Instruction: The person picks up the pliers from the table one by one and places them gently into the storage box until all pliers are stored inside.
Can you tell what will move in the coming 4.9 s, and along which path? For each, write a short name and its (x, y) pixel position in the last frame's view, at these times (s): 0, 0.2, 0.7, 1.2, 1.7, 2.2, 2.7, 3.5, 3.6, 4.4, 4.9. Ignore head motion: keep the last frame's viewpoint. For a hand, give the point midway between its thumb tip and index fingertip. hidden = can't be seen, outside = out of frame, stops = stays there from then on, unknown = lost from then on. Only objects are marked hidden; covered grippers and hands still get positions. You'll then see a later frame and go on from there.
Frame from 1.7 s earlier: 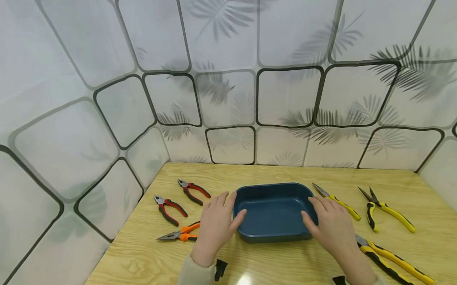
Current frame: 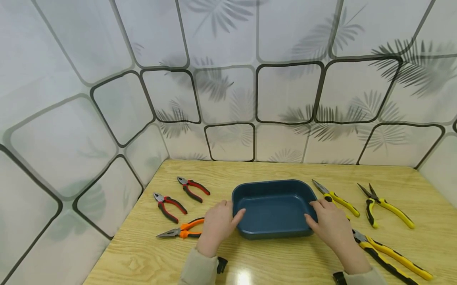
left hand: (238, 210) (238, 211) (239, 214) (240, 211) (240, 209) (241, 207) (241, 208) (241, 211) (241, 212) (249, 211) (253, 229)
right hand: (307, 211) (308, 211) (309, 213) (308, 213) (309, 214) (309, 215) (309, 218) (311, 225) stops

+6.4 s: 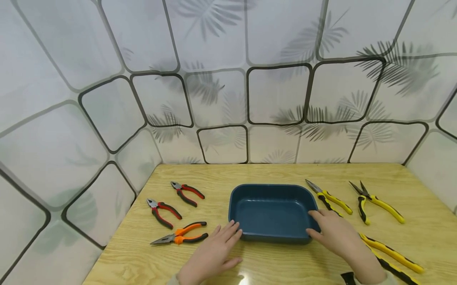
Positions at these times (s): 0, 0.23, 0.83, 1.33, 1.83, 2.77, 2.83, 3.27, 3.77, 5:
right hand: (305, 224) (306, 224) (309, 225) (312, 233) (312, 237) (313, 237) (313, 237) (313, 237) (316, 234) (347, 238)

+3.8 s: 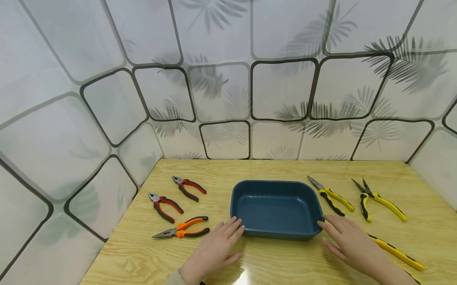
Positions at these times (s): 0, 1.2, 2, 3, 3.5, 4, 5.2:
right hand: (318, 232) (349, 236) (361, 243) (365, 247) stops

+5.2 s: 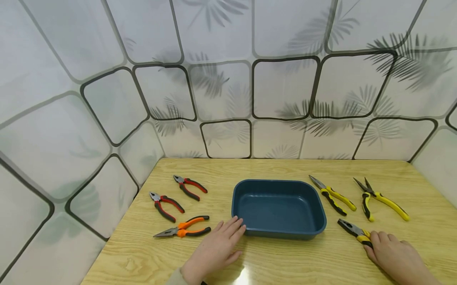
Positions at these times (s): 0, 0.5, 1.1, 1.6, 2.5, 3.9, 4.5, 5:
large yellow-black combination pliers: (380, 248) (380, 247) (383, 248) (385, 246) (387, 234) (375, 225) (370, 225) (366, 224)
right hand: (368, 247) (369, 248) (369, 247) (374, 247) (379, 233) (366, 223) (358, 219) (357, 219)

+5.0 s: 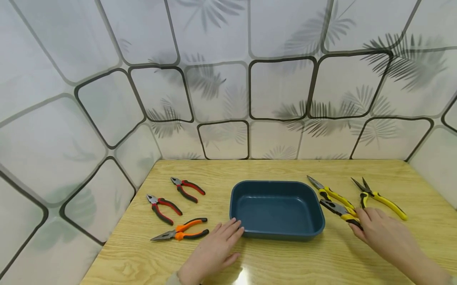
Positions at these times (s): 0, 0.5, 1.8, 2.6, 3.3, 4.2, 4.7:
large yellow-black combination pliers: (364, 224) (361, 222) (345, 217) (330, 212) (316, 209) (298, 212) (290, 212)
right hand: (355, 220) (352, 220) (333, 212) (318, 206) (305, 206) (289, 209) (283, 212)

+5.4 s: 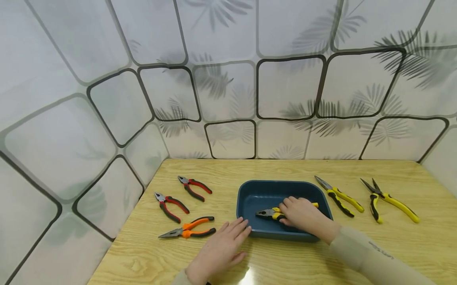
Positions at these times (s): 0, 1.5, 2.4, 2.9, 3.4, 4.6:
right hand: (283, 216) (284, 224) (286, 204) (295, 198) (304, 191) (328, 188)

